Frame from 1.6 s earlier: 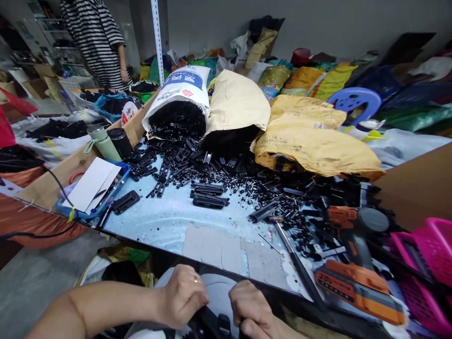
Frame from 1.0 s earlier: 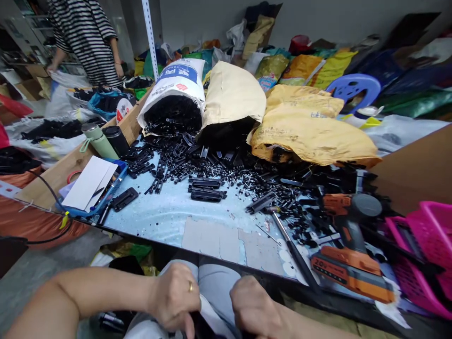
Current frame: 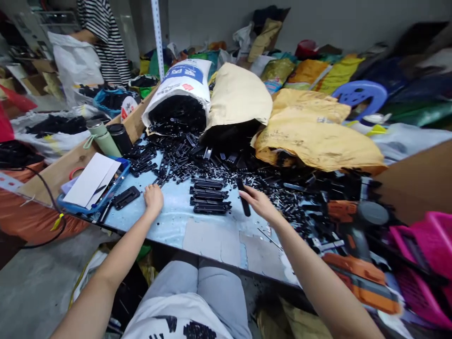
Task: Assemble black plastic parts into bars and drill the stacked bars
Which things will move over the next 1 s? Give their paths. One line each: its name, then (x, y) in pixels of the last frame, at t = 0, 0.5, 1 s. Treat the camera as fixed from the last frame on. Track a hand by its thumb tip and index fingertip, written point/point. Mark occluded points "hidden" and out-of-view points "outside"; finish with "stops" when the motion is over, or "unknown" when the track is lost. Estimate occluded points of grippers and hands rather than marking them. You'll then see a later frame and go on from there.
black plastic channel housing: (244, 197) (207, 225) (203, 221)
short black plastic lever: hidden (169, 195) (196, 222)
left hand: (158, 190)/(157, 188) (171, 197)/(168, 193) (197, 227)/(201, 215)
right hand: (243, 193)/(240, 191) (223, 233)/(224, 221) (206, 227)/(202, 214)

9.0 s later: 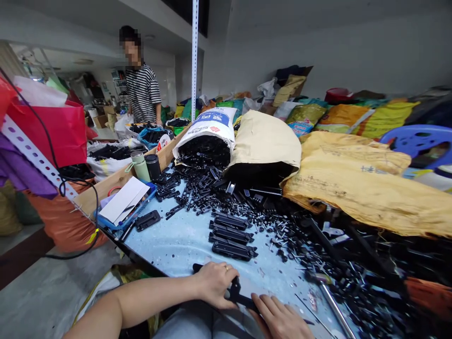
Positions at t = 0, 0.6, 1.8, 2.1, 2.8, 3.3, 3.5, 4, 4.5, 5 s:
black plastic channel housing: (212, 278) (211, 278) (221, 258) (235, 289) (235, 289) (229, 285) (230, 287) (230, 287) (225, 284) (224, 282)
long black forked plastic strip: hidden (251, 304) (271, 287) (269, 312) (262, 321) stops
left hand: (240, 316)/(237, 278) (239, 317)/(238, 285) (248, 291)/(247, 264) (262, 270)/(263, 254) (249, 254)/(247, 249) (207, 265)/(210, 262) (207, 269)/(212, 265) (211, 275)/(215, 271) (204, 261)/(200, 257) (205, 259)/(204, 255)

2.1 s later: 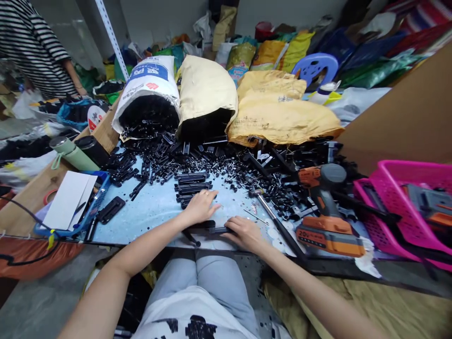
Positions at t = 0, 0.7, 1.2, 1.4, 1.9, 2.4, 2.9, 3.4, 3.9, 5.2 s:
short black plastic lever: (191, 238) (191, 238) (190, 239) (190, 241) (190, 240) (187, 239) (187, 238) (186, 237) (189, 240) (166, 232)
long black forked plastic strip: (226, 230) (222, 238) stops
left hand: (219, 205)/(218, 193) (208, 198)/(207, 194) (178, 222)/(180, 218) (179, 224)/(182, 220) (183, 227)/(187, 223) (175, 220)/(172, 218) (176, 218)/(174, 216) (173, 232)/(175, 228) (193, 228)/(190, 224) (170, 234)/(167, 231)
right hand: (223, 231)/(226, 227) (235, 189)/(237, 188) (224, 206)/(221, 205) (220, 224)/(217, 223) (218, 225)/(214, 229) (216, 228)/(213, 227) (216, 229)/(211, 225) (207, 222)/(207, 217) (184, 237)/(190, 238) (176, 232)/(176, 228)

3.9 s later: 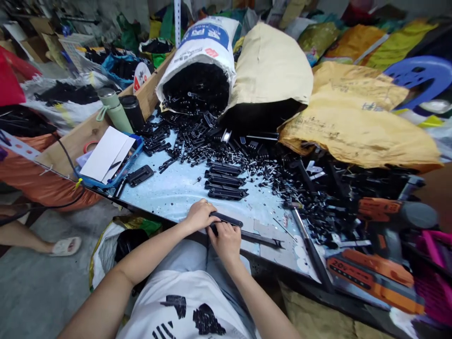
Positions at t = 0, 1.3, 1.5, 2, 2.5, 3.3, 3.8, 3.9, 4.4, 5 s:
short black plastic lever: (213, 229) (192, 214) (189, 215) (188, 214) (196, 218) (198, 218) (198, 217) (198, 218) (207, 214) (222, 207)
left hand: (221, 219)/(217, 214) (195, 216)/(193, 213) (193, 215)/(192, 214) (188, 214)/(191, 215) (194, 218)/(195, 215) (191, 219)/(194, 212) (191, 218)/(196, 217) (191, 219)/(196, 217) (203, 219)/(205, 213) (217, 211)/(220, 200)
right hand: (210, 225)/(214, 227) (205, 217)/(203, 214) (196, 216)/(198, 218) (194, 217)/(195, 219) (198, 222)/(199, 214) (204, 222)/(204, 213) (206, 224)/(200, 216) (206, 223)/(198, 216) (228, 223)/(229, 216) (230, 216)/(229, 197)

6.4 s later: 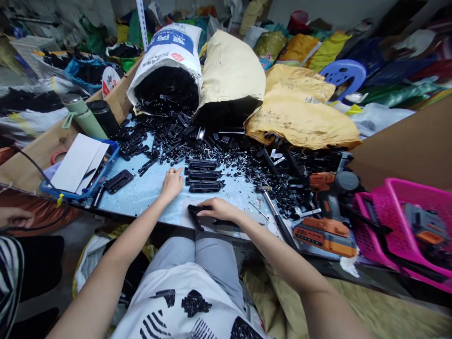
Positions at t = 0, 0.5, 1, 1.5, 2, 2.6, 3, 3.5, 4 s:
black plastic channel housing: (204, 209) (207, 211) (208, 209) (209, 216) (208, 214) (210, 218) (203, 219) (240, 277) (199, 194)
long black forked plastic strip: (232, 224) (232, 224) (232, 224) (230, 226) (231, 225) (232, 225) (227, 227) (266, 294) hidden
left hand: (182, 180)/(183, 174) (189, 200)/(187, 198) (190, 211)/(196, 206) (212, 226)/(214, 212) (219, 232)/(217, 214) (214, 224)/(209, 212) (209, 212)/(197, 215) (222, 292)/(241, 259) (211, 203)/(214, 186)
right hand: (202, 209)/(202, 207) (230, 176)/(228, 174) (229, 211)/(226, 213) (224, 213)/(222, 214) (228, 226)/(223, 214) (227, 224)/(234, 220) (224, 231)/(234, 229) (247, 254)/(235, 223) (215, 161)/(218, 157)

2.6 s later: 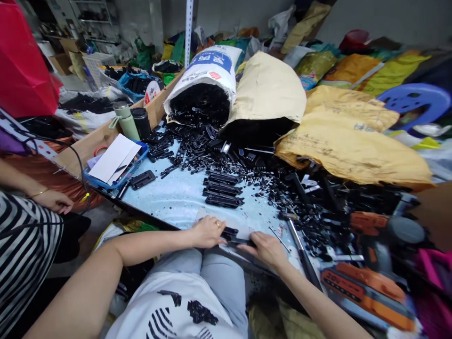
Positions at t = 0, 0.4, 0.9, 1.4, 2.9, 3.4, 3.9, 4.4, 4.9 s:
black plastic channel housing: (223, 230) (217, 230) (250, 300) (216, 203) (207, 199) stops
long black forked plastic strip: (247, 243) (240, 242) (272, 318) hidden hidden hidden hidden hidden hidden
black plastic channel housing: hidden hidden hidden hidden (226, 171) (231, 229) (225, 224) stops
short black plastic lever: hidden hidden hidden hidden (178, 168) (202, 207) (211, 216) (219, 216) hidden
left hand: (227, 238)/(223, 224) (223, 224)/(211, 224) (228, 307)/(253, 280) (227, 215)/(232, 198) (182, 169)/(182, 168) (209, 213)/(204, 206) (216, 218)/(219, 207) (218, 220)/(224, 209) (212, 228)/(221, 216)
right hand: (241, 241)/(249, 238) (237, 247)/(248, 248) (260, 277)/(250, 242) (238, 173)/(241, 169) (224, 157)/(216, 164) (237, 235)/(230, 225) (229, 221)/(225, 207) (224, 231)/(223, 211) (279, 195)/(287, 187)

